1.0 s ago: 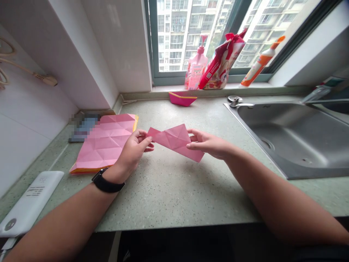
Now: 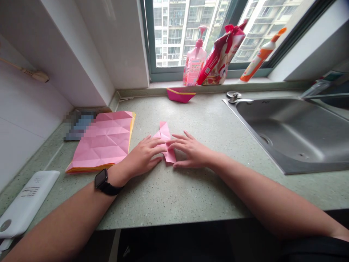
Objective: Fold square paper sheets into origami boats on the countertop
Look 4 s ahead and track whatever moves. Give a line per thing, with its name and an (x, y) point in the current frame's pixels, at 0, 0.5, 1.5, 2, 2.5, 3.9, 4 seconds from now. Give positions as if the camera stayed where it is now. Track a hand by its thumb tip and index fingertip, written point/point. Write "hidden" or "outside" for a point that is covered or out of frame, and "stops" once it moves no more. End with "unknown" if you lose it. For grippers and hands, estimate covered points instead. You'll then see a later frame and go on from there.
small folded pink origami paper: (166, 143) (160, 143) (157, 145) (156, 145) (158, 145) (173, 152) (173, 150)
left hand: (161, 157)/(170, 153) (163, 160)/(168, 157) (168, 169)/(175, 157) (169, 169)/(174, 158) (169, 168)/(173, 158) (157, 163)/(158, 158) (157, 165)/(158, 159)
right hand: (173, 167)/(168, 154) (177, 154)/(177, 155) (176, 149)/(179, 150) (174, 150)/(177, 150) (181, 148)/(183, 149) (182, 144)/(184, 142) (181, 142)/(181, 139)

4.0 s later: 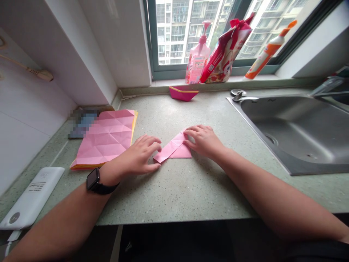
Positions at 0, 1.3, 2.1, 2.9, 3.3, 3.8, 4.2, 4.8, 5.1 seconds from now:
small folded pink origami paper: (175, 148) (175, 141) (176, 140) (175, 140) (176, 139) (174, 144) stops
left hand: (159, 163)/(160, 157) (162, 152)/(159, 156) (163, 157)/(167, 154) (156, 156)/(157, 158) (163, 158)/(165, 153) (159, 157)/(159, 152) (158, 156)/(160, 152) (158, 151)/(158, 146) (155, 149)/(156, 147)
right hand: (183, 141)/(183, 138) (173, 158)/(168, 158) (172, 157)/(167, 155) (174, 156)/(169, 156) (174, 158)/(167, 154) (191, 132)/(187, 134) (187, 135)/(187, 137) (187, 139)/(186, 138) (187, 140)/(186, 139)

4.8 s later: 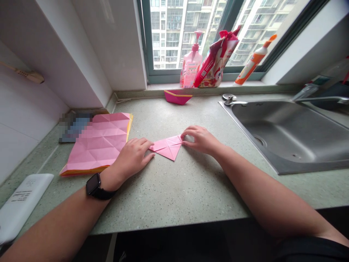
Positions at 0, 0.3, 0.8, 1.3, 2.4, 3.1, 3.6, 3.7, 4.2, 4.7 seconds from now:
small folded pink origami paper: (168, 147) (168, 148) (169, 149) (169, 146) (166, 131) (166, 140) (168, 142) (168, 142) (169, 141) (171, 143)
left hand: (153, 154)/(153, 149) (151, 152)/(152, 150) (156, 154)/(154, 155) (155, 151)/(154, 152) (152, 140)/(148, 132) (164, 157)/(158, 143) (167, 159)/(162, 141) (167, 158)/(163, 142) (164, 155)/(161, 139) (165, 158)/(167, 139)
right hand: (182, 142)/(181, 141) (182, 143)/(181, 142) (181, 144)/(180, 142) (180, 145)/(179, 141) (184, 132)/(179, 126) (169, 145)/(168, 146) (166, 154)/(163, 142) (167, 154)/(163, 143) (168, 151)/(166, 141) (168, 153)/(167, 154)

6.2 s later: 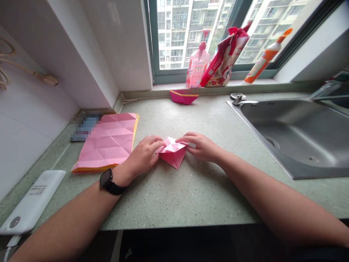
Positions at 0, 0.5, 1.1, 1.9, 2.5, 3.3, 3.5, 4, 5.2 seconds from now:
left hand: (158, 151)/(167, 147) (159, 157)/(168, 154) (166, 156)/(172, 147) (173, 167)/(174, 163) (172, 169)/(172, 164) (170, 174)/(174, 166) (170, 175)/(174, 166) (169, 175)/(174, 166) (172, 177)/(181, 162)
right hand: (184, 146)/(175, 145) (185, 149)/(179, 152) (184, 155)/(175, 154) (183, 151)/(179, 150) (179, 155)/(176, 157) (181, 144)/(178, 145) (181, 145)/(177, 145) (181, 146)/(175, 143) (178, 151)/(175, 148)

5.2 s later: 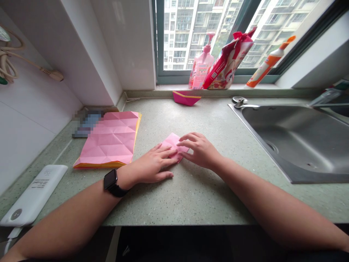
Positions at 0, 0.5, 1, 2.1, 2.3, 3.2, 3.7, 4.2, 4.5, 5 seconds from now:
small folded pink origami paper: (174, 146) (173, 146) (172, 146) (174, 148) (175, 148) (177, 152) (173, 154) (172, 140) (171, 144) (172, 147)
left hand: (172, 176)/(182, 161) (168, 167)/(171, 165) (164, 157)/(168, 147) (170, 156)/(171, 156) (172, 159)/(172, 154) (171, 151)/(171, 153) (175, 155)/(174, 157) (173, 154)/(174, 157) (172, 157)/(172, 161) (169, 159)/(169, 158)
right hand: (179, 151)/(176, 148) (177, 157)/(174, 152) (176, 159)/(172, 153) (180, 154)/(178, 152) (182, 152)/(179, 151) (182, 151)/(181, 156) (179, 156)/(174, 158) (187, 142)/(177, 140) (186, 144)/(178, 142) (181, 150)/(179, 151)

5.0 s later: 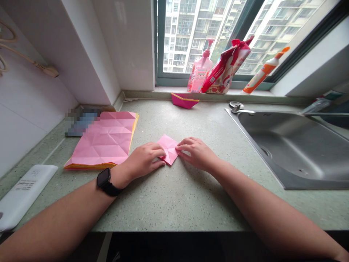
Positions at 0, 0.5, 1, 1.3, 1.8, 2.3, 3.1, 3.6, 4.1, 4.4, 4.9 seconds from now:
small folded pink origami paper: (168, 149) (169, 152) (169, 154) (168, 154) (168, 156) (172, 163) (171, 162) (172, 162) stops
left hand: (165, 162)/(165, 161) (164, 159)/(165, 161) (160, 158)/(162, 159) (158, 157)/(159, 158) (156, 159)/(154, 161) (159, 160)/(156, 163) (160, 157)/(166, 151) (160, 161)/(170, 158) (158, 162)/(174, 159) stops
right hand: (178, 153)/(175, 154) (176, 161)/(172, 157) (177, 158)/(171, 156) (177, 158)/(172, 156) (181, 158)/(179, 159) (183, 158)/(183, 161) (178, 153)/(175, 155) (177, 153)/(173, 152) (176, 152)/(172, 150) (178, 152)/(174, 148) (183, 152)/(179, 146)

